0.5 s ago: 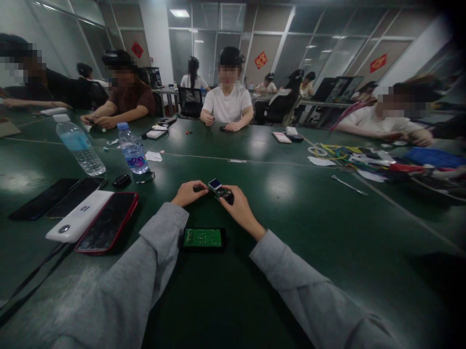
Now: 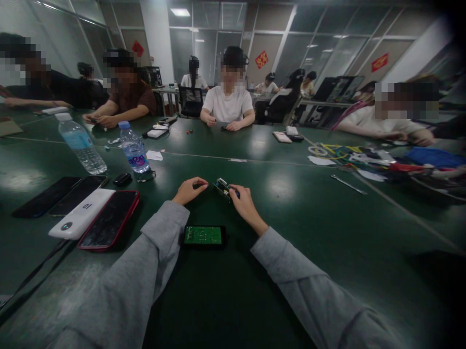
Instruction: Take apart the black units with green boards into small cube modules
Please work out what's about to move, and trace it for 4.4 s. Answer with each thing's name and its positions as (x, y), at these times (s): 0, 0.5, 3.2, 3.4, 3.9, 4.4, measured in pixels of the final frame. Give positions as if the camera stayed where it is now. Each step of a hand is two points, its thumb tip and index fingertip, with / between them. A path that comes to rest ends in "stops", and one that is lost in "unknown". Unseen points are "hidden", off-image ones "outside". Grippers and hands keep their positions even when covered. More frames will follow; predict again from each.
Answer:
green circuit board with cube module: (224, 189) (226, 188) (367, 234) (260, 204) (224, 187) (219, 191)
black plastic case: hidden hidden (356, 237) (256, 207) (223, 193) (219, 198)
right hand: (231, 189)/(228, 186) (233, 187)/(231, 183) (348, 237)/(345, 220) (265, 213)/(261, 199) (228, 199)/(231, 186) (228, 201)/(226, 188)

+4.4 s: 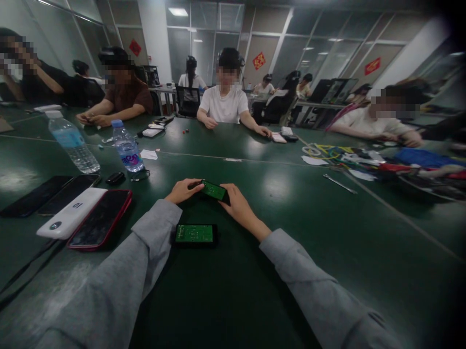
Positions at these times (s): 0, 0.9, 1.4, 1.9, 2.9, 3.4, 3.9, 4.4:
green circuit board with cube module: (213, 190) (211, 186) (210, 184) (207, 185) (223, 185) (218, 186) stops
black plastic case: (213, 197) (210, 193) (211, 191) (208, 194) (223, 192) stops
green circuit board with cube module: (194, 234) (194, 234) (212, 232) (260, 186) (228, 233) stops
black plastic case: (197, 243) (197, 243) (212, 241) (258, 192) (230, 245) stops
left hand: (203, 185)/(203, 181) (203, 184)/(202, 179) (201, 181)/(200, 176) (199, 179)/(199, 175) (213, 183)/(210, 179) (211, 179)/(209, 176) stops
right hand: (222, 200)/(220, 186) (215, 206)/(212, 190) (227, 249)/(217, 226) (260, 198)/(265, 188) (229, 199)/(228, 185) (223, 197)/(222, 182) stops

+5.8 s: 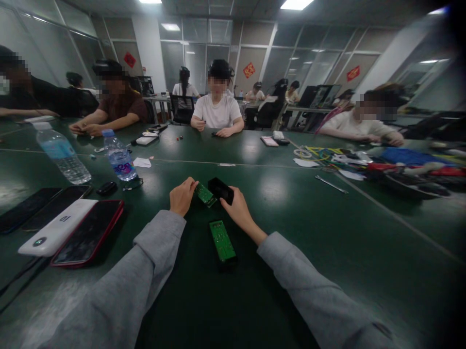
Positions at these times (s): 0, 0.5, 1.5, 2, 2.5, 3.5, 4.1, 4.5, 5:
green circuit board with cube module: (205, 195) (206, 197) (206, 196) (203, 195) (197, 194) stops
left hand: (197, 183)/(194, 186) (198, 184)/(196, 187) (199, 184)/(197, 186) (196, 182)/(194, 185) (192, 180)/(193, 183) (193, 181)/(194, 182) (195, 182)/(195, 181) (189, 180)/(190, 177) (213, 206)/(214, 210)
right hand: (223, 199)/(227, 188) (221, 199)/(226, 188) (220, 200)/(224, 189) (219, 200)/(225, 189) (218, 200)/(223, 186) (216, 203)/(221, 189) (215, 201)/(224, 188) (234, 199)/(232, 195) (212, 267)/(225, 219)

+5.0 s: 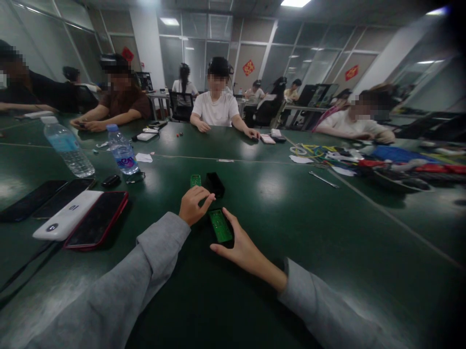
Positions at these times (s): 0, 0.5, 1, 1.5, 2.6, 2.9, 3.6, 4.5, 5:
green circuit board with cube module: (221, 226) (225, 215) (227, 213) (228, 209) (221, 202) (233, 188) (261, 185) stops
black plastic case: (223, 238) (229, 224) (232, 224) (236, 223) (237, 182) stops
left hand: (213, 196)/(214, 200) (218, 202)/(218, 202) (219, 202)/(213, 204) (217, 199)/(212, 203) (211, 194)/(207, 199) (205, 189)/(205, 195) (201, 184)/(201, 183) (190, 182)/(190, 178) (196, 186)/(188, 177)
right hand: (212, 248)/(224, 208) (225, 230)/(229, 203) (235, 226)/(229, 205) (237, 222)/(233, 202) (215, 209)/(217, 187) (230, 193)/(233, 176) (259, 189)/(264, 178) stops

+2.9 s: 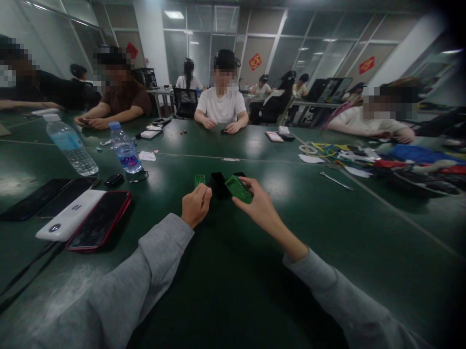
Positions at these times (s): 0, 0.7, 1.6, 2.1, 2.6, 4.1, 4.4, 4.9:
green circuit board with cube module: (239, 189) (268, 186) (266, 187) stops
left hand: (210, 191)/(210, 197) (205, 185)/(205, 184) (194, 183)/(194, 178) (200, 187)/(191, 176) (196, 185)/(191, 177) (193, 183)/(195, 180) (194, 183)/(196, 180) (197, 184)/(197, 180)
right hand: (236, 196)/(240, 178) (266, 191)/(272, 179) (267, 191)/(271, 180) (267, 191)/(271, 180) (270, 186)/(273, 180) (262, 192)/(266, 182) stops

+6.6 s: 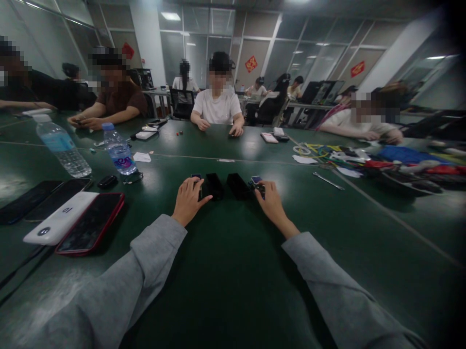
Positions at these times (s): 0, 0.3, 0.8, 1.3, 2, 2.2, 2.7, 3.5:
left hand: (212, 196)/(204, 181) (208, 194)/(204, 183) (207, 193)/(201, 181) (206, 194)/(201, 181) (205, 190)/(201, 180) (202, 187)/(201, 180) (212, 201)/(217, 188) (213, 201)/(213, 189)
right hand: (258, 190)/(258, 183) (257, 190)/(261, 181) (257, 192)/(257, 184) (258, 192)/(256, 184) (257, 189)/(257, 180) (243, 197)/(242, 185) (239, 200)/(237, 190) (247, 193)/(243, 183)

